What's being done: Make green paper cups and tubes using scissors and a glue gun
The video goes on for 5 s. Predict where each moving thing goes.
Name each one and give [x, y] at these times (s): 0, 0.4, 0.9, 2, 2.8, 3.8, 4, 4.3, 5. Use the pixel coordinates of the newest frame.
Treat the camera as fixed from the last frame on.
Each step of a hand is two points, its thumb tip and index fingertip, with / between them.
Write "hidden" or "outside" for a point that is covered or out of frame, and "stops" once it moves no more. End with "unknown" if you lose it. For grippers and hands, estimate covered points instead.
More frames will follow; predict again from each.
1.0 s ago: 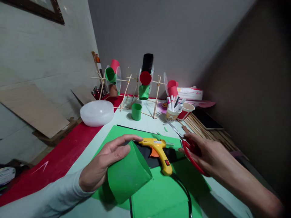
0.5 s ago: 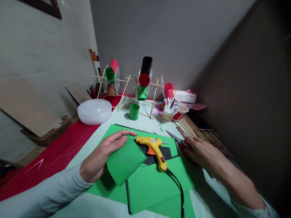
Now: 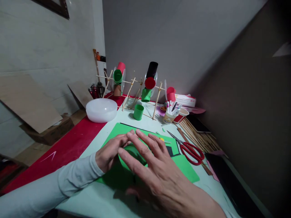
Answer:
green paper cup: [131, 157] [138, 147] [146, 146] [150, 167] [153, 167] [149, 121] stops
left hand: [136, 135]/[143, 138] [132, 125]/[146, 136] [149, 161]/[144, 147] [142, 155]/[142, 149] [148, 171]/[150, 168] [132, 138]/[136, 131] [135, 138]/[139, 132] [137, 138]/[140, 134] [130, 142]/[136, 137]
right hand: [124, 192]/[115, 154] [128, 155]/[141, 120] [146, 154]/[139, 137] [155, 177]/[157, 181] [161, 186]/[154, 171] [149, 125]/[149, 122] [149, 127]/[148, 123] [158, 120]/[157, 116] [160, 132]/[159, 127]

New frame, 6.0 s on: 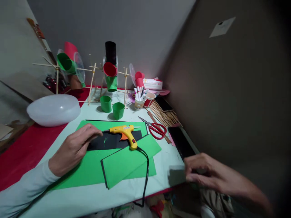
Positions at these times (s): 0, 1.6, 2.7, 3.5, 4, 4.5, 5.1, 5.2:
yellow glue gun: [126, 133] [126, 133] [126, 131] [149, 122] [143, 124] [139, 121] stops
green paper strip: [130, 160] [126, 157] [115, 150] [119, 146] [114, 139] stops
left hand: [94, 136]/[102, 137] [91, 138]/[99, 132] [107, 153]/[110, 148] [105, 156]/[107, 138] [97, 151]/[103, 134] [96, 143]/[107, 129] [90, 126]/[93, 124] [87, 124]/[90, 122]
right hand: [184, 174]/[190, 182] [148, 151]/[142, 139] [128, 142]/[130, 131] [153, 129]/[154, 123] [145, 130]/[146, 129] [134, 135]/[129, 128] [132, 131]/[133, 133] [133, 130]/[134, 133]

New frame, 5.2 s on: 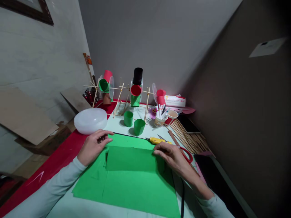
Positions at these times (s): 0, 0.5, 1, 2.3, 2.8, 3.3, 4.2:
green paper strip: [134, 159] [133, 160] [140, 146] [133, 158] [133, 161] [133, 162] [142, 161]
left hand: [113, 138]/[114, 136] [114, 142]/[115, 141] [112, 139]/[115, 141] [115, 150]/[114, 145] unknown
right hand: [153, 152]/[154, 155] [154, 150]/[151, 151] [163, 139]/[163, 145] [156, 139]/[156, 143] [153, 142]/[156, 149] [157, 139]/[160, 146] [175, 129]/[161, 131]

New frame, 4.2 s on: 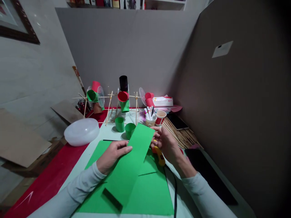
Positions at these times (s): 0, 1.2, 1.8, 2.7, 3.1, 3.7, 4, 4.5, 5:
green paper strip: [131, 162] [130, 165] [129, 160] [132, 152] [131, 153] [130, 153] [129, 153] [130, 152] [128, 147]
left hand: [135, 148]/[133, 152] [131, 142]/[132, 145] [131, 143]/[128, 144] [132, 148]/[133, 146] [132, 146]/[132, 146] [124, 140]/[132, 142] [128, 144]/[131, 142] [129, 145]/[132, 143] [125, 143]/[128, 143]
right hand: [158, 128]/[148, 131] [145, 150]/[132, 143] [135, 148]/[135, 144] [137, 148]/[136, 149] [138, 148]/[134, 152] [143, 151]/[132, 144] [142, 153]/[132, 145] [141, 151]/[133, 143] [138, 151]/[133, 149]

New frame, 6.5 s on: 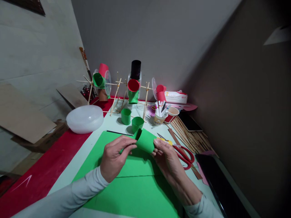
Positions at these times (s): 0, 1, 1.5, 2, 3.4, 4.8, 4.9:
green paper strip: [145, 140] [141, 143] [140, 149] [141, 151] [143, 151] [144, 143] [147, 147]
left hand: [137, 145]/[140, 144] [134, 140]/[132, 140] [135, 142]/[132, 145] [136, 143]/[131, 148] [142, 149]/[138, 150] [141, 149]/[134, 156] [142, 151]/[135, 159]
right hand: [153, 139]/[155, 145] [147, 146]/[146, 149] [151, 144]/[150, 148] [150, 143]/[147, 143] [148, 145]/[147, 145] [148, 145]/[148, 145] [152, 142]/[149, 140]

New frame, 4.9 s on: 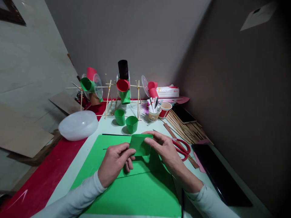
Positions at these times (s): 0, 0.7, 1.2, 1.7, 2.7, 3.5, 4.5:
red-handled scissors: [177, 146] [177, 146] [177, 146] [177, 146] [177, 146] [177, 146] [185, 132]
green paper strip: [141, 145] [141, 148] [139, 158] [136, 148] [128, 157] [132, 149] [124, 140]
left hand: [136, 149]/[130, 158] [138, 149]/[130, 159] [137, 148]/[133, 148] [133, 143]/[128, 145] [132, 142]/[127, 147] [134, 143]/[131, 150] [125, 135]/[124, 144]
right hand: [144, 139]/[142, 138] [145, 137]/[143, 142] [139, 144]/[140, 152] [140, 143]/[150, 154] [138, 145]/[136, 154] [159, 137]/[157, 142] [193, 141]/[188, 133]

